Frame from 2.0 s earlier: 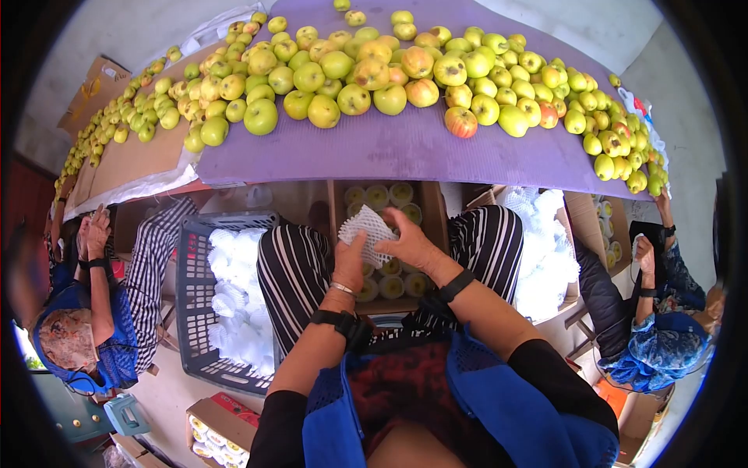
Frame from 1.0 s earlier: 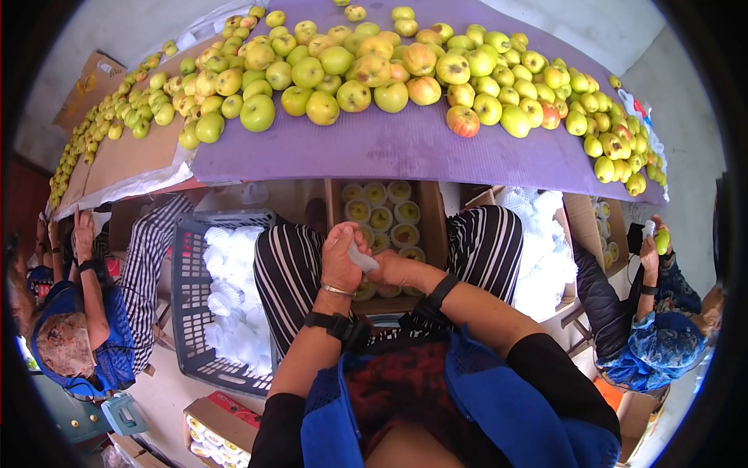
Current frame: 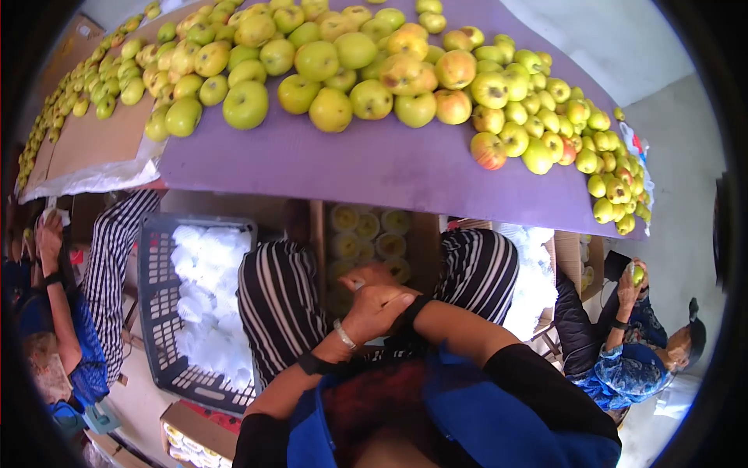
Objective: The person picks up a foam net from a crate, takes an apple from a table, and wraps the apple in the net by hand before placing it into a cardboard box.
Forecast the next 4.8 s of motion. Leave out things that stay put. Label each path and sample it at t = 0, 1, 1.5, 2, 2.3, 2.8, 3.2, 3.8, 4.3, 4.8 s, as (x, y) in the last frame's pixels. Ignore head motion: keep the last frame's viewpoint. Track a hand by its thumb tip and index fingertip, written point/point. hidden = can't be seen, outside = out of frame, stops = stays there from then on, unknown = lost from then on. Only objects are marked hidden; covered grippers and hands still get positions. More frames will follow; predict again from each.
white foam net: (358, 284) (369, 262) (373, 270) (375, 274) (371, 268) (371, 271) (362, 267) (365, 261) (370, 259) (377, 259)
red-blushed yellow apple: (487, 151) (487, 151) (487, 151) (487, 151) (487, 149) (453, 154) (416, 237) (382, 253) (380, 258) (375, 261)
left hand: (407, 297)/(398, 309) (365, 270)/(360, 264) (370, 273)/(371, 273) (357, 266)/(357, 266) (358, 264)/(356, 268) (358, 267)/(357, 268) (352, 264)/(350, 266) (363, 268)/(361, 267) (366, 271)/(362, 267) (379, 279)/(367, 265)
right hand: (344, 285)/(348, 283) (387, 275)/(384, 273) (382, 278)/(383, 271) (413, 248)/(416, 240) (502, 166)/(514, 155) (461, 162)/(479, 151) (432, 264)/(415, 237) (393, 271)/(380, 256) (384, 283)/(391, 247) (388, 282)/(390, 252)

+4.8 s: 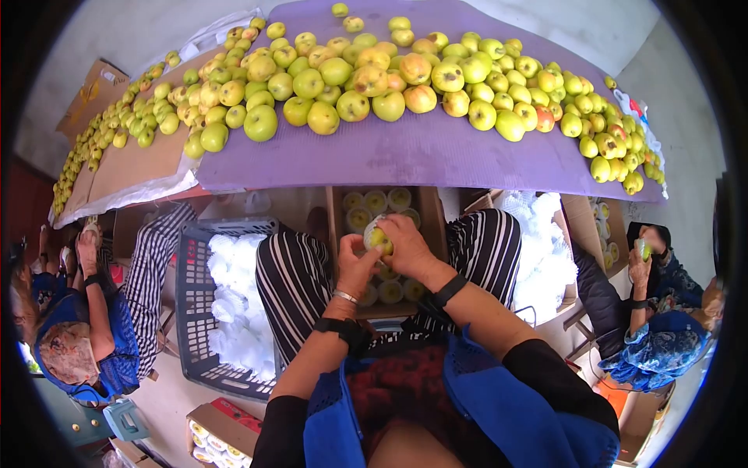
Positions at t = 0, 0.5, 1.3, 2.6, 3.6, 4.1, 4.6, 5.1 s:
white foam net: (373, 232) (373, 236) (368, 234) (382, 240) (362, 240) (378, 259) (367, 241) (362, 247)
red-blushed yellow apple: (378, 240) (374, 238) (361, 239) (377, 244) (362, 240) (381, 254) (364, 237) (362, 242)
left hand: (376, 248)/(366, 239) (365, 240)/(359, 229) (361, 238)/(352, 228) (374, 244)/(366, 231) (337, 236)/(355, 222) (363, 246)/(374, 229) (342, 235)/(362, 222) (339, 234)/(360, 225)
right hand: (386, 252)/(382, 223) (392, 236)/(390, 223) (393, 241)/(382, 236) (391, 229)/(390, 222) (384, 243)/(388, 228) (388, 227)/(386, 227) (394, 232)/(386, 227) (394, 233)/(393, 225)

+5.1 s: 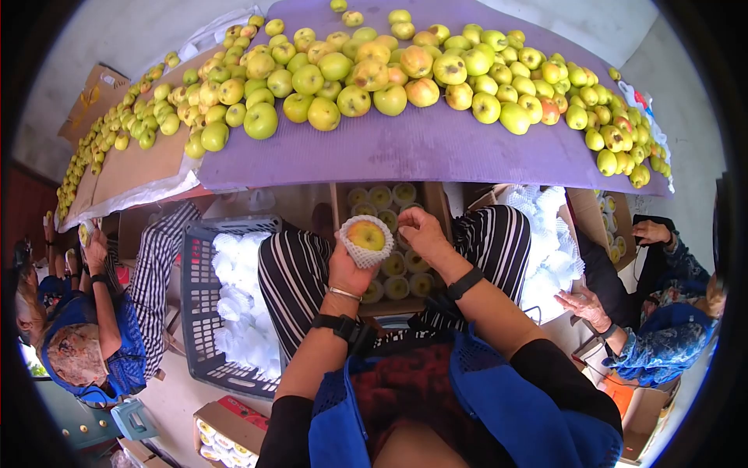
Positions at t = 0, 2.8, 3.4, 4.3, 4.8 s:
left hand: (342, 231)/(363, 222) (377, 234)/(367, 216) (371, 234)/(371, 221) (289, 162)/(301, 172) (288, 161)/(302, 164)
right hand: (398, 229)/(397, 221) (361, 254)/(366, 243) (373, 220)/(383, 215) (376, 238)/(377, 224) (377, 218)/(377, 220)

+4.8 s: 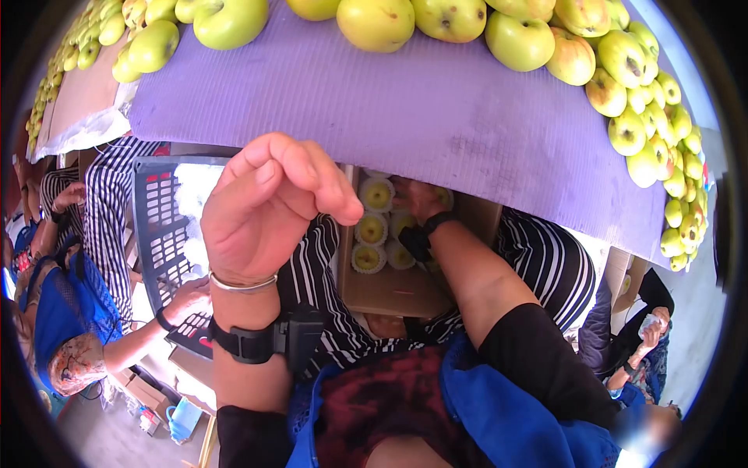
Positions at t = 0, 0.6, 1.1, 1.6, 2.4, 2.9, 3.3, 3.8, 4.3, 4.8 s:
left hand: (263, 163)/(305, 182) (269, 151)/(304, 157) (279, 143)/(317, 154) (272, 149)/(313, 152) (263, 146)/(305, 144) (267, 141)/(307, 139) (261, 139)/(302, 138) (253, 141)/(295, 136) (279, 159)/(323, 169) unknown
right hand: (402, 168)/(399, 165) (383, 183)/(392, 168) (388, 174)/(405, 162) (383, 176)/(400, 168) (374, 175)/(388, 167) (370, 176)/(384, 166) (370, 179)/(383, 168) (347, 183)/(360, 174) (360, 191)/(371, 178) (381, 250)/(387, 230)

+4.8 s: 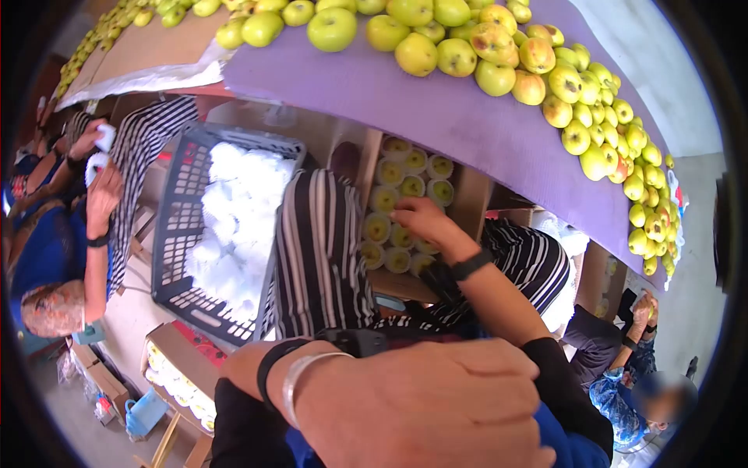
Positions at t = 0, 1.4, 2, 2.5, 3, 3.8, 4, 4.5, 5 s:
white foam net: hidden hidden hidden hidden (222, 197) (434, 232) (440, 236) (442, 227) (453, 228)
left hand: outside/(549, 453) (263, 201)/(267, 200) (285, 184)/(284, 184) (274, 168)/(267, 160) (232, 195)/(219, 194) (422, 228)/(416, 211) (430, 240)/(432, 220) (413, 231)/(405, 232) (440, 236)/(440, 231)
right hand: (395, 218)/(398, 209) (423, 250)/(423, 246) (430, 256)/(432, 255) (431, 258)/(433, 256) (424, 257)/(426, 253) (451, 252)/(452, 230) (453, 242)/(457, 231) (463, 231)/(474, 232) (470, 234)/(473, 214)

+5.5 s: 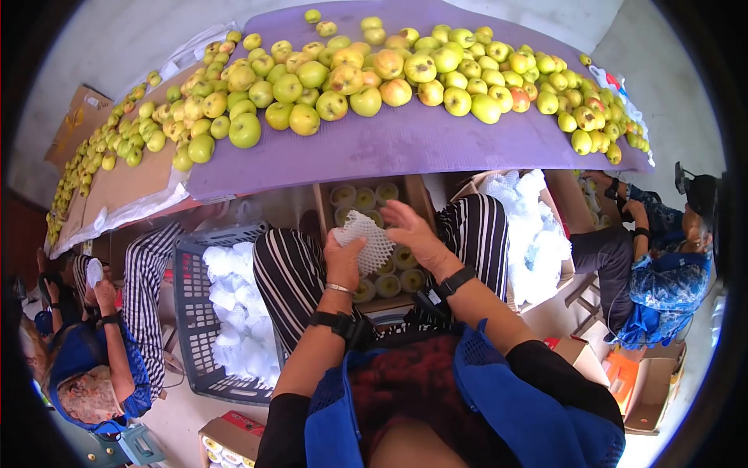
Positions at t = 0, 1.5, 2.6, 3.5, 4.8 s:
left hand: (362, 239)/(353, 226) (370, 235)/(373, 255) (383, 247)/(379, 271) (362, 241)/(354, 231) (350, 241)/(349, 239)
right hand: (389, 232)/(387, 208) (364, 268)/(368, 267) (364, 269)/(371, 264) (374, 241)/(373, 244) (382, 216)/(377, 213)

